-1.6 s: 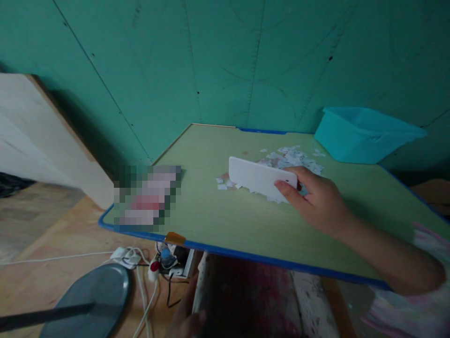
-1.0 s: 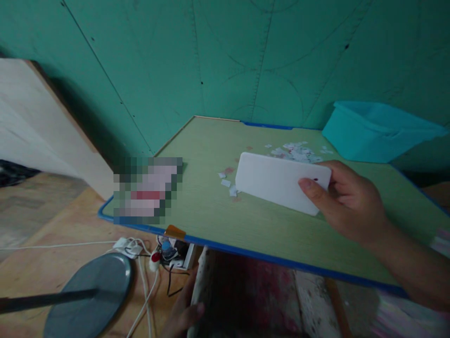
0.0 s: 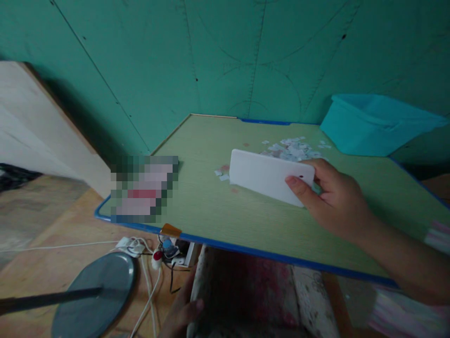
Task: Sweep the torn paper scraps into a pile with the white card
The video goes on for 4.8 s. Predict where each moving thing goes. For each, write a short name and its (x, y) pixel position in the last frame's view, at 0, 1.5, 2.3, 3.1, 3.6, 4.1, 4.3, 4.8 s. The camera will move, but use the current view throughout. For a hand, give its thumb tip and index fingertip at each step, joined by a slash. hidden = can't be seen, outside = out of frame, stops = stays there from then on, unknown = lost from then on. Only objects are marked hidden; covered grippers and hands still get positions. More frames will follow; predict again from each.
white plastic card: (271, 177) (279, 180) (266, 187) (275, 180) (272, 179) (276, 177) (269, 177) (271, 179)
left hand: (200, 293)/(183, 265) (200, 297)/(192, 257) (199, 293)/(184, 259) (201, 298)/(184, 256) (197, 294)/(191, 257) (199, 298)/(195, 256) (199, 298)/(195, 257) (199, 296)/(190, 255)
right hand: (287, 179)/(287, 179) (299, 177)/(297, 177) (286, 175)/(289, 179) (291, 170)/(294, 173) (288, 172)/(290, 173) (291, 169)/(293, 169) (286, 171)/(286, 171) (288, 172)/(289, 173)

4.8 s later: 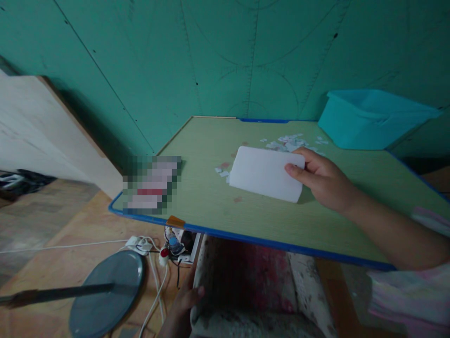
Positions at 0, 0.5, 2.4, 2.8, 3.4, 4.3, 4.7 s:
white plastic card: (267, 174) (269, 179) (260, 178) (302, 152) (292, 157) (277, 161) (284, 156)
torn paper scraps: (278, 148) (277, 149) (291, 149) (266, 174) (266, 174) (255, 181) (256, 177)
left hand: (204, 285)/(195, 249) (203, 284)/(199, 250) (190, 290)/(195, 258) unknown
right hand: (282, 166)/(284, 168) (283, 164)/(286, 167) (280, 168)/(282, 169) (319, 133)/(323, 147) (304, 141)/(314, 158) (292, 148)/(291, 158) (300, 143)/(298, 153)

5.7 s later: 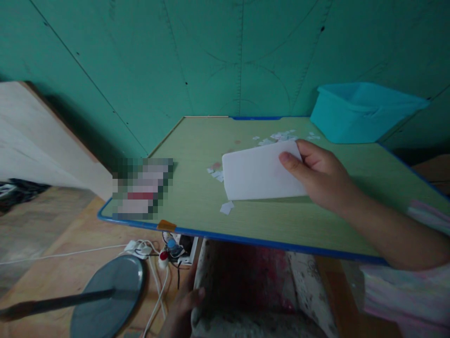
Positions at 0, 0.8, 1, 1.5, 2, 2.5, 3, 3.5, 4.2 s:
white plastic card: (264, 172) (292, 152) (287, 155) (266, 174) (267, 178) (276, 167) (270, 171) (269, 171) (273, 159)
torn paper scraps: (260, 148) (246, 171) (246, 171) (260, 148) (258, 151) (246, 158) (256, 151) (255, 149) (240, 174)
left hand: (202, 285)/(201, 253) (202, 284)/(200, 252) (202, 285)/(206, 256) (203, 285)/(203, 250) (202, 288)/(200, 250) (202, 288)/(191, 252) (201, 286)/(198, 249) (199, 286)/(202, 254) (204, 287)/(204, 253)
right hand: (277, 153)/(280, 163) (303, 133)/(311, 147) (302, 133)/(307, 146) (279, 153)/(286, 163) (284, 156)/(292, 167) (291, 147)/(297, 160) (281, 150)/(287, 162) (283, 149)/(281, 158) (286, 141)/(292, 154)

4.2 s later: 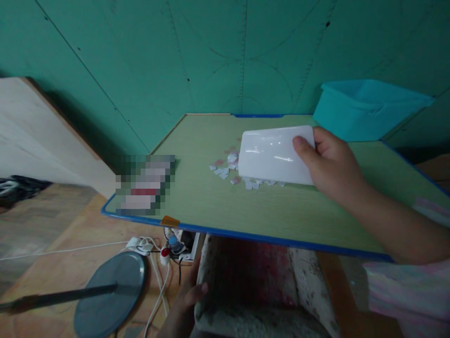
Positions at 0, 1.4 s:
white plastic card: (276, 156) (266, 167)
torn paper scraps: (243, 171) (262, 143)
right hand: (289, 138)/(295, 151) (279, 149)/(282, 159)

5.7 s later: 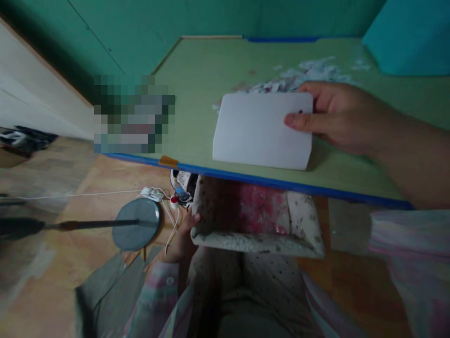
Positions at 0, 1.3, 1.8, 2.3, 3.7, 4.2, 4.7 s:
white plastic card: (264, 130) hidden (269, 119) (295, 80) (295, 82) (286, 94) (302, 93)
stained white tub: hidden hidden (252, 206) (250, 215) hidden hidden (258, 222)
torn paper scraps: (295, 81) hidden hidden (266, 111) (278, 95) (311, 43) (309, 39)

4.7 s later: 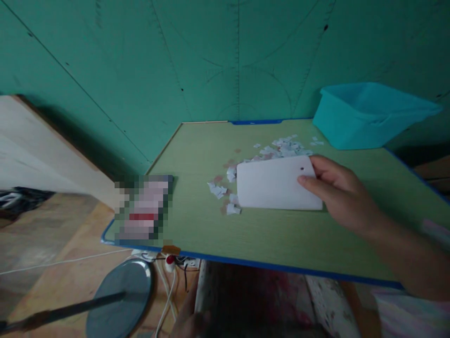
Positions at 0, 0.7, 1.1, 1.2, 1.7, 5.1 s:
white plastic card: (278, 183) (277, 181) (279, 182) (275, 184) (279, 190) (255, 211)
stained white tub: (264, 303) (271, 306) (273, 306) (272, 306) (273, 307) hidden
torn paper scraps: (273, 156) (271, 155) (271, 155) (272, 155) (269, 160) (276, 166)
left hand: (207, 311)/(211, 271) (211, 312)/(211, 260) (208, 313)/(199, 257) (209, 312)/(198, 256) (209, 312)/(202, 256) unknown
right hand: (295, 178)/(292, 178) (296, 175)/(285, 163) (296, 176)/(289, 171) (295, 178)/(287, 172) (298, 179)/(298, 180) (277, 205)/(273, 200)

